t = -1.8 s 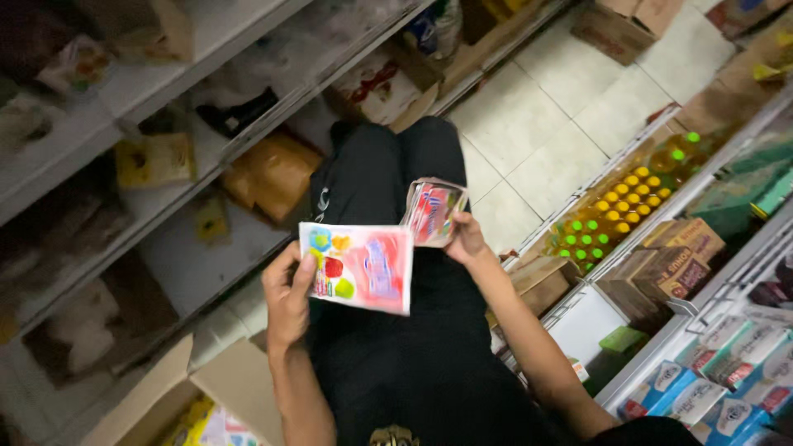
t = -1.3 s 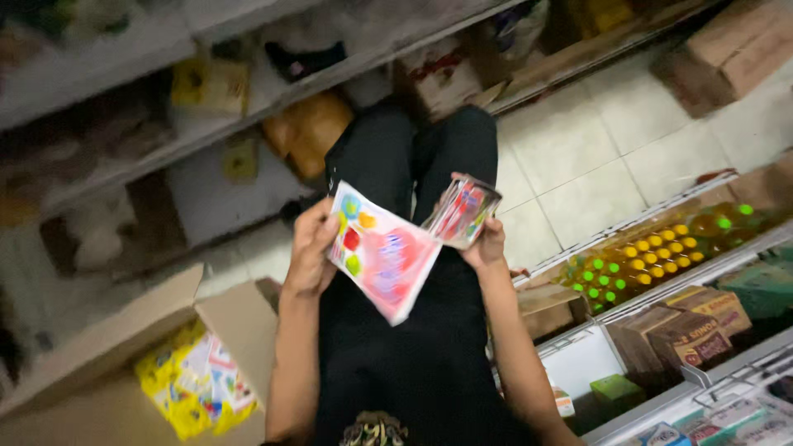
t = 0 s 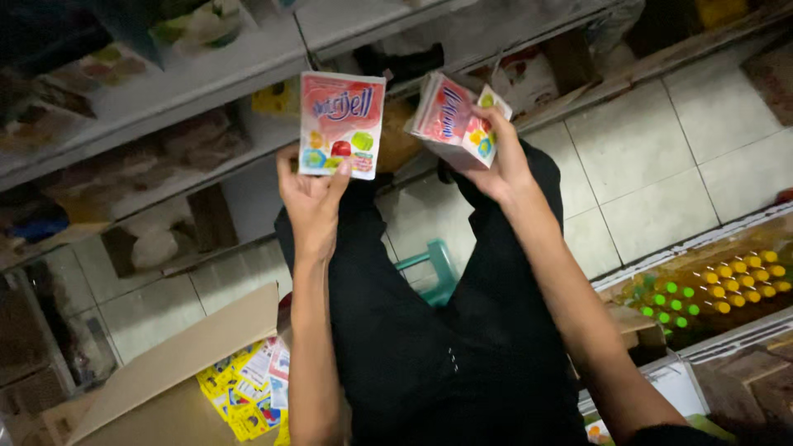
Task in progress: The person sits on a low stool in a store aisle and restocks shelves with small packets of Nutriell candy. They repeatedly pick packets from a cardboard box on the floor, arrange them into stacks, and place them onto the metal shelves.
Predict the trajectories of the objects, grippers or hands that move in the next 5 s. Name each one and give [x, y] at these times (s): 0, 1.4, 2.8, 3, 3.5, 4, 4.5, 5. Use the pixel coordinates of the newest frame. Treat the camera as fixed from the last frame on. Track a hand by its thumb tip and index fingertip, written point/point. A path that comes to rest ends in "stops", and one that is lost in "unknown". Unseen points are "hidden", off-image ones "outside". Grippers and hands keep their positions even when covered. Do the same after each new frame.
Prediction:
pink Nutrijell display box with packets: [458, 120] [443, 153] [417, 164] [399, 160] [387, 182] [365, 268] [372, 329] [378, 322]
pink Nutrijell packet: [342, 125] [399, 133] [399, 162] hidden hidden hidden hidden hidden
left hand: [347, 167]/[314, 143] [403, 148]/[368, 129] [418, 167]/[378, 112] [375, 191]/[322, 151] [331, 369]/[322, 353] [275, 374]/[267, 369] [314, 349]/[287, 327] [288, 397]/[275, 367]
right hand: [481, 106]/[464, 104] [437, 148]/[430, 138] [423, 162]/[421, 156] [419, 153]/[412, 156] [400, 177]/[384, 167] [383, 272]/[347, 254] [380, 321]/[343, 317] [396, 307]/[371, 306]

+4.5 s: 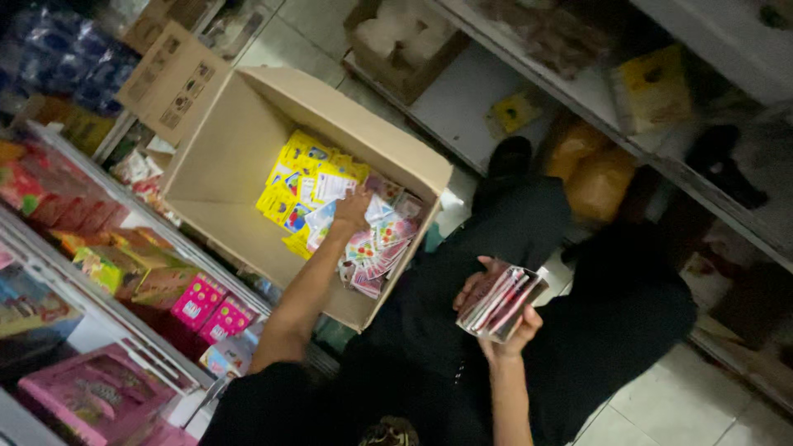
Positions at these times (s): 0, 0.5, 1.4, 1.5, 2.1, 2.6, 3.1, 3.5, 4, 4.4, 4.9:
pink Nutrijell display box with packets: [502, 301] [480, 293] outside [764, 306] [715, 298] [726, 299] [731, 300] [730, 296] [673, 281] [663, 280] [655, 286]
pink Nutrijell packet: hidden [391, 237] [732, 200] [705, 215] [733, 279] [730, 243] [730, 234] [724, 259] [724, 288] [646, 236] [680, 249]
left hand: [364, 229]/[370, 194] [398, 256]/[401, 226] [728, 211]/[737, 201] [700, 238]/[709, 202] [772, 274]/[744, 265] [746, 241]/[737, 234] [742, 232]/[746, 224] [738, 259]/[727, 252] [750, 301]/[755, 278] [678, 221]/[670, 215] [680, 240]/[679, 228]
right hand: [529, 310]/[481, 264] [511, 305]/[485, 278] outside/[791, 300] [782, 325]/[759, 304] [723, 306]/[720, 298] [734, 312]/[734, 304] [738, 309]/[735, 302] [737, 305]/[734, 296] [678, 285]/[683, 275] [677, 289]/[664, 282] [663, 297]/[659, 292]

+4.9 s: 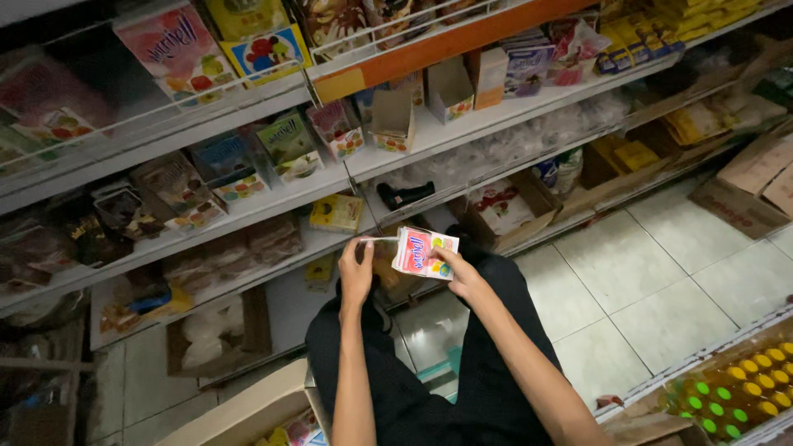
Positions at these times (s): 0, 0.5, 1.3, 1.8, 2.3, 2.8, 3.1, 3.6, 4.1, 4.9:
pink Nutrijell display box with packets: [426, 253] [460, 253] [456, 257] [442, 253] [413, 255] [411, 248] [407, 248] [391, 260] [348, 296] [335, 353]
pink Nutrijell packet: [378, 242] [398, 242] [433, 251] [422, 239] [394, 241] [395, 239] [391, 239] hidden hidden hidden
left hand: [369, 241]/[367, 238] [386, 236]/[388, 235] [435, 237]/[431, 229] [432, 237]/[422, 224] [414, 247]/[377, 210] [404, 244]/[386, 208] [396, 237]/[368, 203] [384, 256]/[349, 230] [379, 345]/[314, 327] [348, 376]/[297, 348]
right hand: [434, 251]/[432, 252] [470, 253]/[468, 252] [459, 260]/[456, 249] [443, 256]/[443, 241] [415, 261]/[414, 258] [408, 258]/[407, 244] [416, 257]/[413, 247] [399, 266]/[397, 262] [380, 268]/[345, 288] [374, 379]/[352, 345]

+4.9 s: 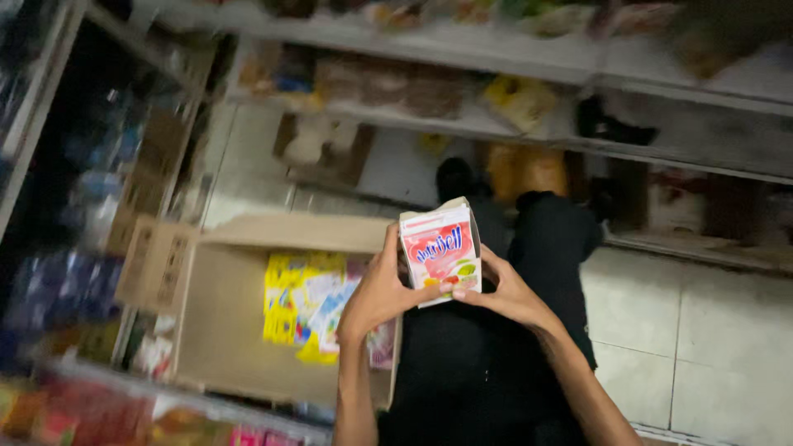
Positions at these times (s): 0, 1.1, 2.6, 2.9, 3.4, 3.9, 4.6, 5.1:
pink Nutrijell display box with packets: [441, 251] outside outside outside outside hidden hidden hidden
left hand: [448, 289]/[414, 224] outside outside outside outside [432, 194]/[426, 147] [211, 335]/[214, 328] [351, 294]/[327, 294]
right hand: [456, 297]/[454, 250] outside outside outside outside [447, 261]/[446, 209] [380, 358]/[377, 363] [369, 346]/[358, 346]

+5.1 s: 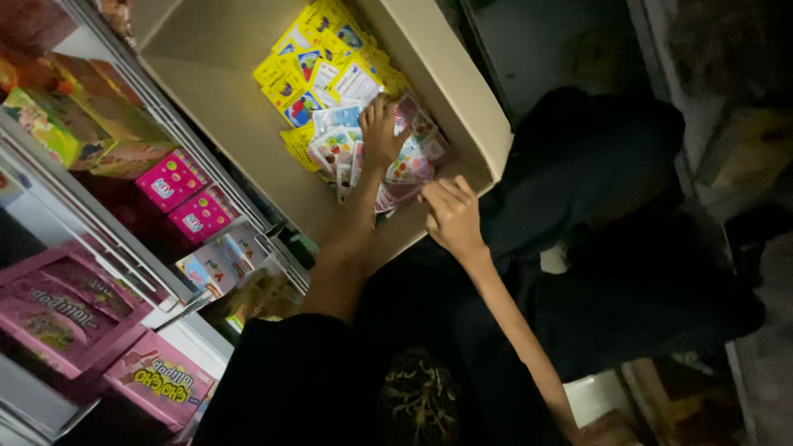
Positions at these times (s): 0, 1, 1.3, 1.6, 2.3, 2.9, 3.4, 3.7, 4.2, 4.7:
yellow Satelit display box: [578, 81] [578, 81] [578, 81] [578, 81] [546, 49] [582, 80] [708, 184] [679, 241] [662, 247] [678, 250]
left hand: [412, 125]/[389, 100] [593, 73]/[591, 80] [607, 73]/[603, 75] [593, 44]/[590, 46] [580, 42]/[576, 42] [601, 105]/[598, 90] [759, 292]/[775, 293] [754, 389]/[786, 386] [715, 370]/[773, 372] [747, 377]/outside
right hand: [432, 209]/[427, 201] [653, 214]/[650, 216] [664, 275]/[660, 276] [604, 323]/[607, 329] [644, 238]/[633, 230] [638, 234]/[644, 235] [637, 275]/[745, 296] [684, 299]/[754, 331] [679, 304]/[722, 318] [700, 313]/[751, 319]

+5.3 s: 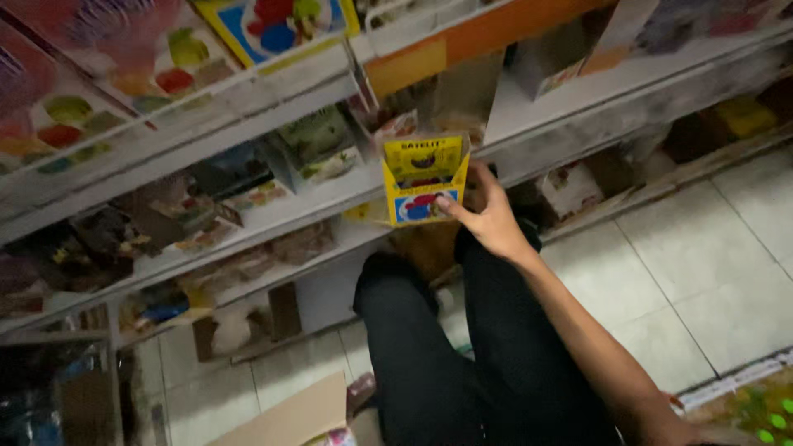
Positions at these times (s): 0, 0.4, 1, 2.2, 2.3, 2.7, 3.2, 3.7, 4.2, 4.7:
yellow Satelit display box: [425, 181] [447, 193] [418, 231] [384, 195] [382, 196] [372, 202] hidden hidden hidden hidden
pale yellow display box: [365, 212] [365, 212] [365, 212] [349, 210] [350, 209] [332, 218] hidden hidden hidden hidden
left hand: [391, 304]/[370, 278] [382, 295]/[365, 273] [387, 272]/[372, 255] [349, 211]/[342, 224] [360, 211]/[344, 218] [354, 225]/[299, 217] [399, 381]/[362, 348] outside [314, 430]/[287, 424] outside/[287, 439]
right hand: [441, 201]/[450, 164] [451, 211]/[463, 183] [447, 224]/[426, 200] [388, 200]/[396, 178] [391, 205]/[402, 171] [396, 216]/[417, 179] [371, 352]/[371, 309] outside outside outside

